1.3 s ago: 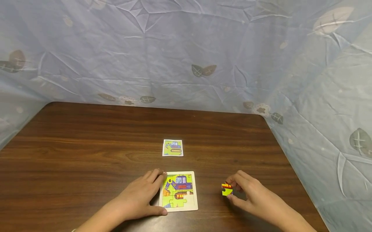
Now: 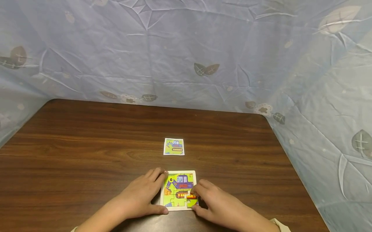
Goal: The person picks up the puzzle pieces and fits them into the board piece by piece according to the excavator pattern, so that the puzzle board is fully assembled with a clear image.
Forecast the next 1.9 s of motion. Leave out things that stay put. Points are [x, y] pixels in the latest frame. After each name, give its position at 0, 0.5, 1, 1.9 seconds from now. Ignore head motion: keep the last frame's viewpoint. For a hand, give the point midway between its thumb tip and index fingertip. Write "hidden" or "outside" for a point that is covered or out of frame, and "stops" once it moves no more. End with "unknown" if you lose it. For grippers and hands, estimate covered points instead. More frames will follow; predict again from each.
right hand: [191, 202] [189, 201] [188, 200] [188, 193]

